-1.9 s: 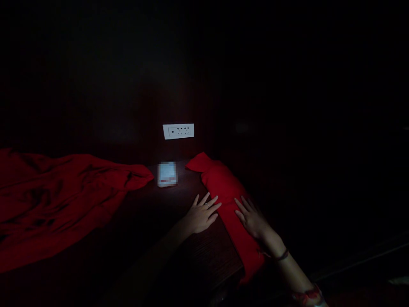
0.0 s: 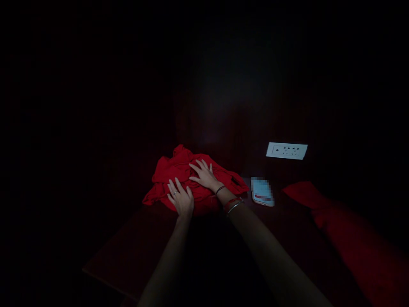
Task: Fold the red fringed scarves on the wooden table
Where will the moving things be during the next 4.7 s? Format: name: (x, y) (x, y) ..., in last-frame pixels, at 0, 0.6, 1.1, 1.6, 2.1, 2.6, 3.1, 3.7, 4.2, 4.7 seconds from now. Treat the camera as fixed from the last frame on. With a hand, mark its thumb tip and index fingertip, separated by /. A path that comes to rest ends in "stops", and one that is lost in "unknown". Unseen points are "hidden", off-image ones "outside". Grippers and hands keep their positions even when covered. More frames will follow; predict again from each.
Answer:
red fringed scarf: (197, 183) (215, 171) (248, 202) (260, 216) (258, 224) (402, 223) (275, 218) (270, 254) (257, 244) (252, 241)
left hand: (188, 187)/(176, 178) (194, 186)/(185, 174) (233, 209)/(234, 193) (259, 230)/(263, 212) (264, 250)/(268, 235) (248, 197)/(244, 176) (248, 213)/(245, 196) (251, 220)/(253, 206) (249, 212)/(253, 203) (239, 211)/(239, 199)
right hand: (190, 178)/(191, 167) (284, 136)/(278, 141) (350, 214)/(343, 218) (299, 258)/(289, 235) (295, 251)/(286, 236) outside (298, 218)/(300, 203) (308, 249)/(297, 244) (271, 221)/(263, 215) (278, 219)/(269, 206)

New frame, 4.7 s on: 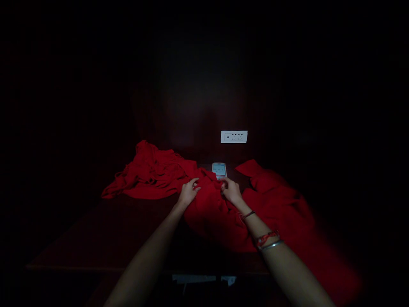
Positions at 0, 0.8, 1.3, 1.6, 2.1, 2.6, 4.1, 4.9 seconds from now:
red fringed scarf: (214, 211) (222, 188) (220, 210) (223, 210) (229, 168) (219, 202) (219, 178) (229, 171)
left hand: (199, 187)/(199, 178) (183, 171)/(177, 165) (214, 187)/(212, 167) (207, 183)/(211, 177) (179, 159)/(181, 156) (172, 175)/(174, 172) (166, 161)/(167, 155) (151, 162)/(151, 159)
right hand: (226, 186)/(221, 179) (264, 169)/(259, 167) (217, 186)/(212, 181) (221, 183)/(220, 180) (266, 104)/(265, 105) (242, 167)/(240, 159) (249, 113)/(250, 115) (285, 104)/(284, 107)

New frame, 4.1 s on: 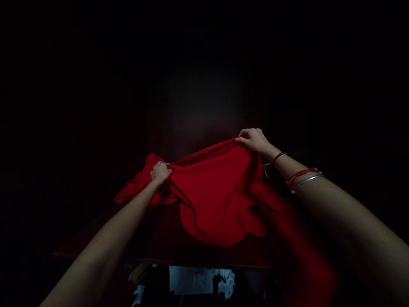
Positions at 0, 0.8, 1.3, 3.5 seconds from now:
red fringed scarf: (214, 188) (222, 183) (209, 211) (236, 199)
left hand: (171, 172)/(172, 167) (159, 173)/(160, 170) unknown
right hand: (237, 139)/(238, 139) (263, 133)/(263, 135) (252, 173)/(253, 171) (260, 173)/(259, 174)

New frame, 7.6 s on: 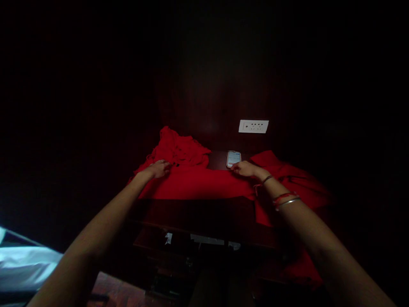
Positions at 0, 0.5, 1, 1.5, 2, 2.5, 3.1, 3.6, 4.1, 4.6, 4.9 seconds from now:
red fringed scarf: (201, 184) (195, 184) (193, 189) (212, 191) (211, 179) (222, 182) (233, 177) (225, 190) (219, 196) (228, 157) (225, 178)
right hand: (237, 171)/(231, 172) (205, 169)/(202, 168) (222, 179)/(224, 179) (237, 170)/(236, 171) (264, 176)/(260, 179) (259, 180)/(259, 180) (284, 141)/(281, 142) (257, 186)/(256, 182) (245, 202)/(243, 182) (286, 138)/(282, 137) (253, 187)/(251, 170)

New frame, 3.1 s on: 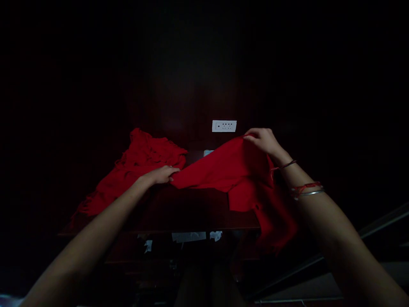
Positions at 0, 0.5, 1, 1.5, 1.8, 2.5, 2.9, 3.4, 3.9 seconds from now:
red fringed scarf: (208, 172) (202, 185) (196, 191) (202, 154) (201, 174) (217, 151) (203, 191) (205, 201) (206, 201)
left hand: (174, 179)/(180, 174) (168, 163)/(170, 162) (173, 182)/(177, 173) (160, 150)/(165, 143) (181, 176)/(185, 167) (150, 146)/(154, 149) (169, 152)/(171, 146) (185, 198)/(187, 192) (182, 194)/(185, 196)
right hand: (245, 136)/(243, 137) (229, 177)/(228, 174) (220, 193)/(218, 176) (248, 134)/(245, 134) (226, 179)/(224, 165) (293, 102)/(285, 106) (246, 149)/(247, 146) (231, 194)/(226, 188) (239, 192)/(237, 193)

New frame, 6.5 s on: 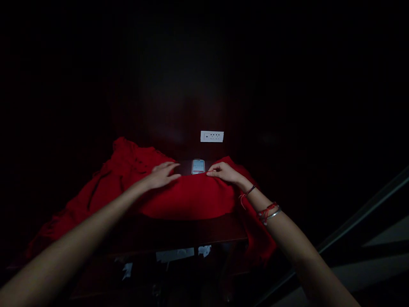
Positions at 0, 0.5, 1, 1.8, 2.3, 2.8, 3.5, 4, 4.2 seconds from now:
red fringed scarf: (179, 196) (169, 180) (176, 190) (181, 199) (180, 206) (184, 208) (188, 178) (186, 181) (188, 188)
left hand: (174, 174)/(174, 164) (174, 153)/(173, 156) (156, 176)/(157, 178) (181, 187)/(184, 185) (187, 207)/(191, 199) (185, 197)/(188, 195) (190, 158)/(192, 160) (167, 157)/(166, 164) (178, 159)/(176, 165)
right hand: (208, 173)/(210, 176) (223, 181)/(223, 183) (232, 172)/(230, 171) (229, 174)/(227, 175) (223, 210)/(221, 212) (220, 200)/(218, 201) (250, 141)/(245, 141) (256, 161)/(255, 161) (252, 165)/(251, 169)

